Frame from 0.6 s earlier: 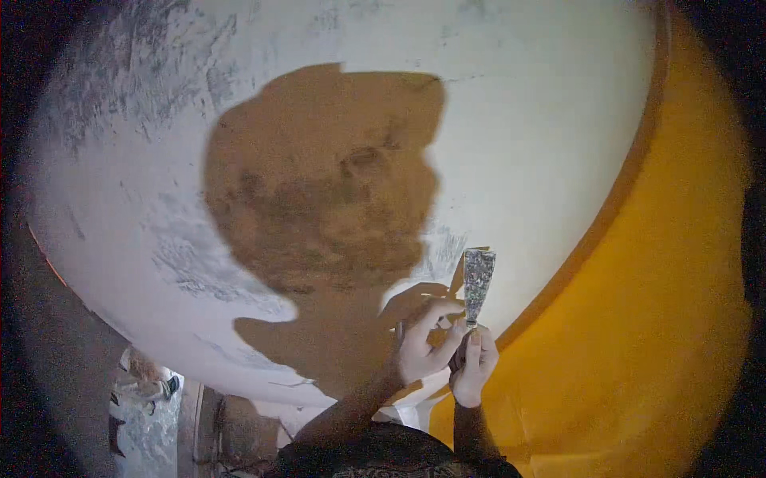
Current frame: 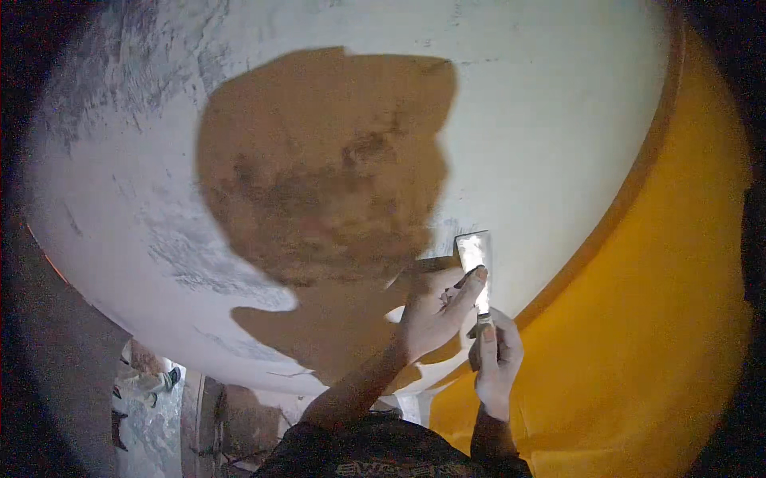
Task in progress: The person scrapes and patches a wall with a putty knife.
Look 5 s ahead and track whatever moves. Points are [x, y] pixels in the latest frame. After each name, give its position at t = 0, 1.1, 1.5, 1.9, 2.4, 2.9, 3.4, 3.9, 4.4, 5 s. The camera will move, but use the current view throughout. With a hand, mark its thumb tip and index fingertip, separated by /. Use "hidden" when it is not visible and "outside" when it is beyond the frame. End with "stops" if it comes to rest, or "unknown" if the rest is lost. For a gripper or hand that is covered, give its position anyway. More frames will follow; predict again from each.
metal putty knife: [480, 293] [499, 280] [504, 284] [499, 288] [501, 283] [495, 285] [502, 278] [457, 315] [471, 289] [476, 302]
left hand: [482, 276]/[482, 290] [487, 252]/[488, 287] [490, 254]/[488, 294] [493, 255]/[488, 284] [485, 261]/[483, 299] [472, 259]/[481, 295] [479, 243]/[484, 277] [453, 280]/[445, 307] [459, 264]/[452, 302] [467, 273]/[452, 303]
right hand: [487, 330]/[485, 314] [515, 315]/[526, 308] [521, 314]/[528, 315] [510, 310]/[520, 306] [513, 313]/[526, 303] [510, 310]/[522, 300] [519, 312]/[530, 297] [457, 344]/[465, 334] [474, 330]/[482, 324] [477, 343]/[481, 341]

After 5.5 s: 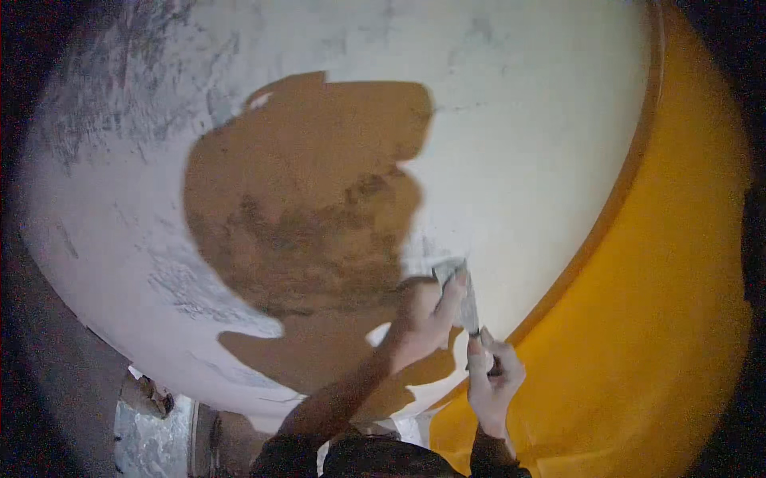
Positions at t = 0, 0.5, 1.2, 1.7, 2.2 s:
left hand: [465, 272]/[459, 306] [467, 286]/[459, 325] [467, 291]/[460, 319] [469, 274]/[467, 287] [458, 288]/[458, 302]

